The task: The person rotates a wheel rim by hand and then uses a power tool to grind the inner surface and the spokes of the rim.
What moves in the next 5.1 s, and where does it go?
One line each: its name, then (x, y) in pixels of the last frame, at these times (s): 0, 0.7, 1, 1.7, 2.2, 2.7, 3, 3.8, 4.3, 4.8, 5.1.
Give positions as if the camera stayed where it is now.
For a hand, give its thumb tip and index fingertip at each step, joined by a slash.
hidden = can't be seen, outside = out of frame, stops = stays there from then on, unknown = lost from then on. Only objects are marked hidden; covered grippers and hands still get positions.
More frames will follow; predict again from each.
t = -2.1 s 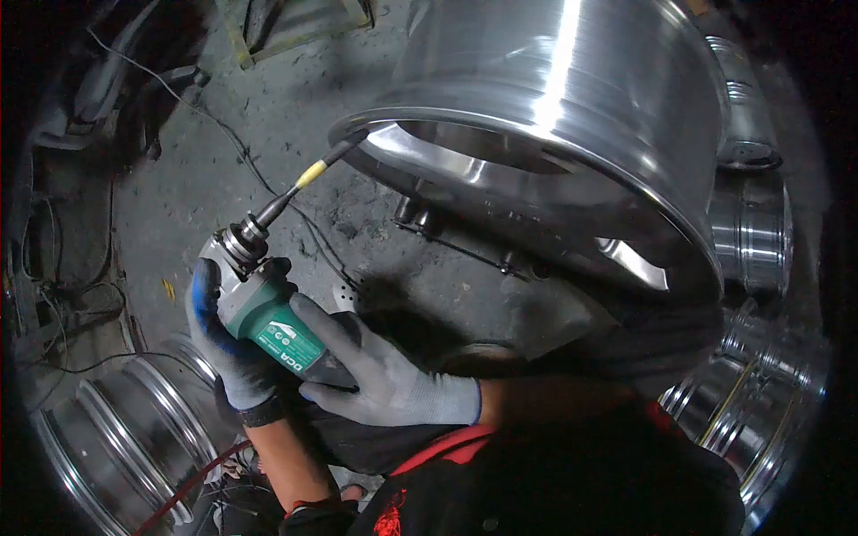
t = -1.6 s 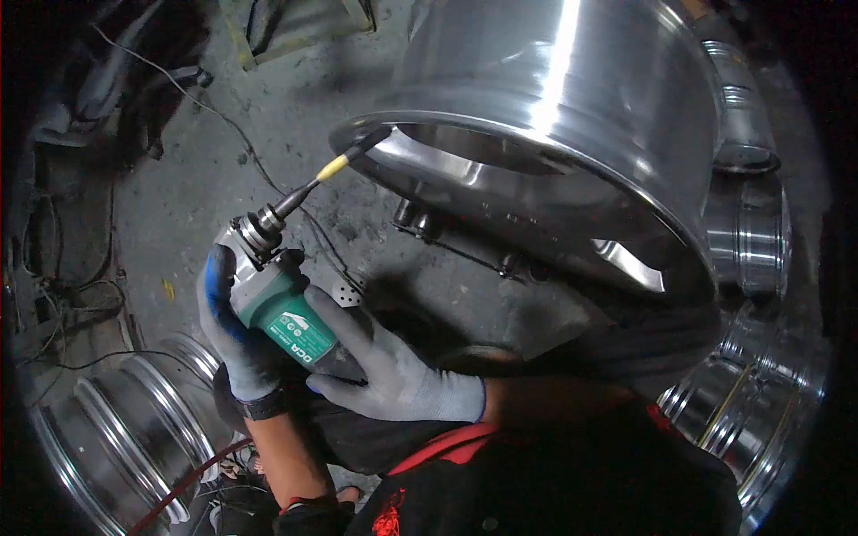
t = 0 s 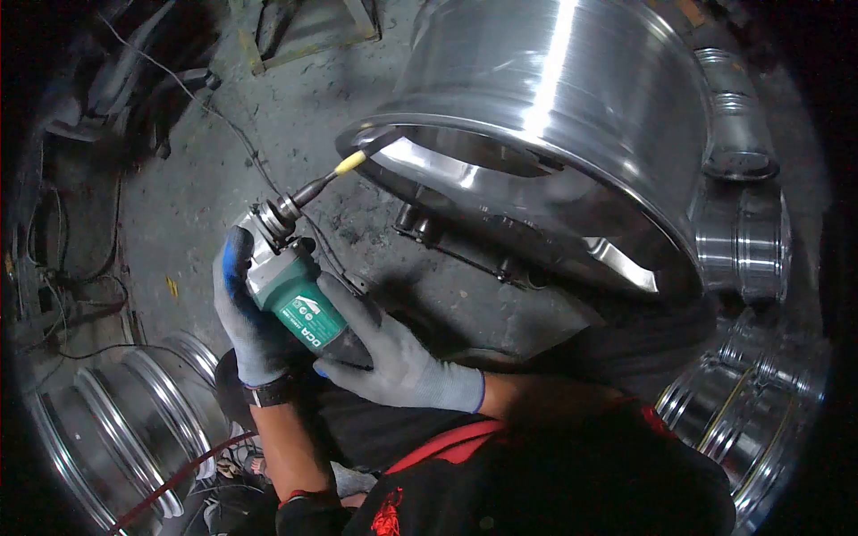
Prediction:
left hand: (227, 236)/(269, 216) (229, 235)/(269, 217) (230, 233)/(272, 219) (229, 233)/(271, 217) (221, 242)/(263, 223) (222, 247)/(264, 228) (226, 245)/(267, 226) (238, 243)/(285, 224) (233, 243)/(280, 224) stops

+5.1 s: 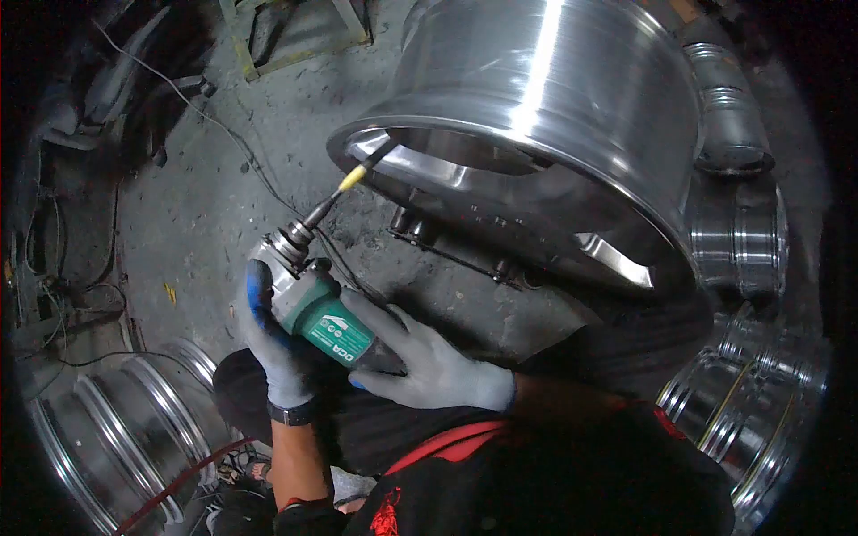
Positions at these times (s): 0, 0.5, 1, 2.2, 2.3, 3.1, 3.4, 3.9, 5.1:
green angle grinder with long sanding bit: (314, 308) (309, 308) (313, 309) (338, 324) (335, 321) (363, 327) (351, 324) (347, 314) (364, 315)
left hand: (246, 265)/(289, 242) (242, 265)/(282, 241) (244, 265)/(285, 243) (275, 295)/(310, 270) (271, 295)/(308, 268) (303, 302)/(330, 274) (294, 301)/(318, 271) (296, 295)/(311, 263) (314, 294)/(322, 265)
right hand: (359, 376)/(347, 286) (355, 375)/(343, 289) (359, 374)/(345, 287) (386, 374)/(365, 296) (384, 373)/(362, 294) (404, 380)/(389, 312) (397, 372)/(380, 304) (405, 364)/(378, 296) (418, 364)/(398, 292)

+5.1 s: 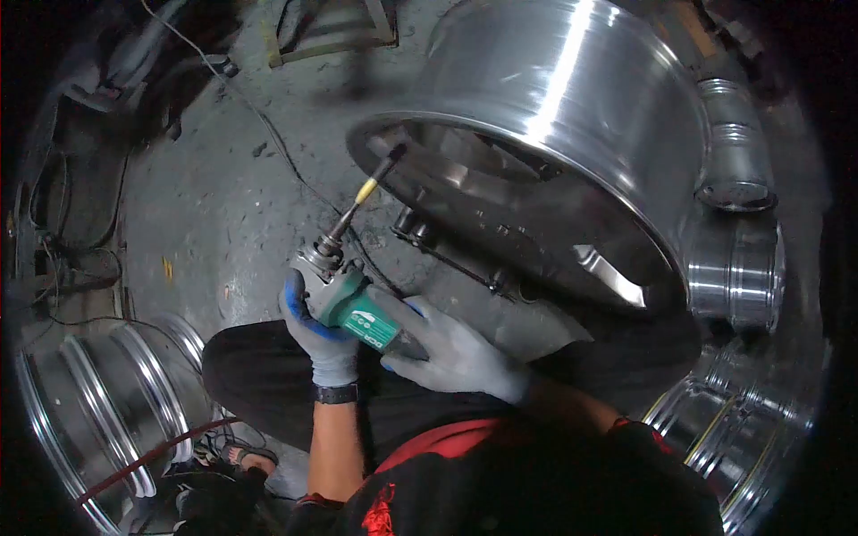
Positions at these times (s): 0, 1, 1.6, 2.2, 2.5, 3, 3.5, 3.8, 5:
green angle grinder with long sanding bit: (346, 303) (351, 300) (334, 295) (320, 294) (321, 296) (320, 295) (326, 297) (328, 298) (316, 283)
left hand: (301, 277)/(314, 252) (301, 267)/(303, 243) (275, 251)/(298, 235) (258, 255)/(292, 237) (248, 258)/(283, 231) (262, 252)/(294, 234) (260, 248)/(298, 234) (253, 249)/(296, 231) (245, 230)/(285, 220)
right hand: (391, 356)/(379, 284) (392, 374)/(376, 287) (374, 371)/(365, 278) (370, 374)/(359, 276) (372, 371)/(361, 281) (355, 367)/(352, 279) (369, 376)/(364, 274) (373, 378)/(368, 276) (361, 367)/(359, 263)

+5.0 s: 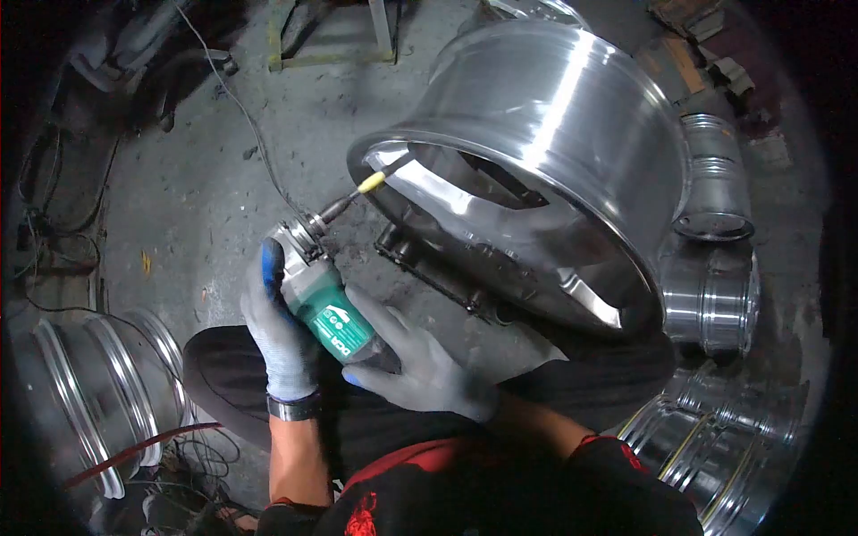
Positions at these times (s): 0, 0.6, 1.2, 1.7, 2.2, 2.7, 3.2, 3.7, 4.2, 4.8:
green angle grinder with long sanding bit: (316, 297) (317, 298) (374, 327) (340, 315) (384, 331) (400, 338) (416, 343) (410, 341) (412, 339) (403, 338)
left hand: (259, 247)/(292, 241) (263, 247)/(297, 241) (318, 284)/(349, 274) (279, 281)/(318, 262) (326, 302)/(350, 284) (351, 310)/(366, 294) (398, 323)/(385, 299) (400, 324)/(387, 303) (380, 312)/(388, 299) (383, 320)/(373, 298)
right hand: (350, 370)/(355, 284) (352, 370)/(357, 286) (403, 387)/(405, 312) (382, 371)/(376, 294) (418, 386)/(414, 315) (438, 387)/(427, 333) (458, 389)/(448, 328) (461, 386)/(449, 325) (460, 386)/(441, 318) (457, 383)/(433, 321)

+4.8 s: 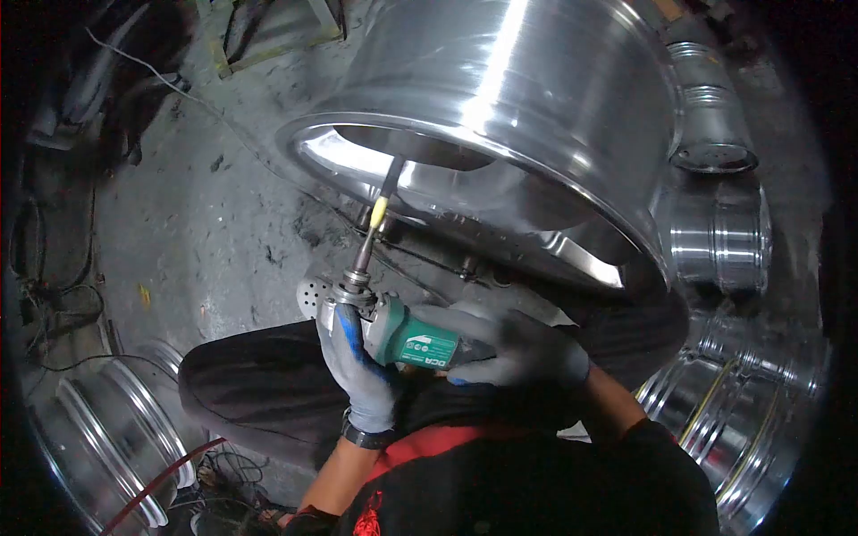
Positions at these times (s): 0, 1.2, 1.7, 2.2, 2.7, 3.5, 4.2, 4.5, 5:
green angle grinder with long sanding bit: (391, 334) (383, 333) (367, 330) (399, 339) (390, 334) (399, 335) (397, 335) (363, 331) (370, 332)
left hand: (366, 317)/(351, 294) (332, 304)/(345, 289) (314, 305)/(330, 289) (363, 316)/(357, 298) (352, 310)/(359, 293) (361, 311)/(367, 291) (372, 318)/(353, 288) (322, 308)/(324, 284) (324, 309)/(337, 290)
right hand: (461, 375)/(423, 309) (444, 374)/(413, 303) (430, 369)/(397, 301) (453, 380)/(422, 308) (447, 378)/(418, 308) (452, 379)/(424, 310) (447, 383)/(424, 311) (423, 371)/(387, 302) (430, 376)/(399, 301)

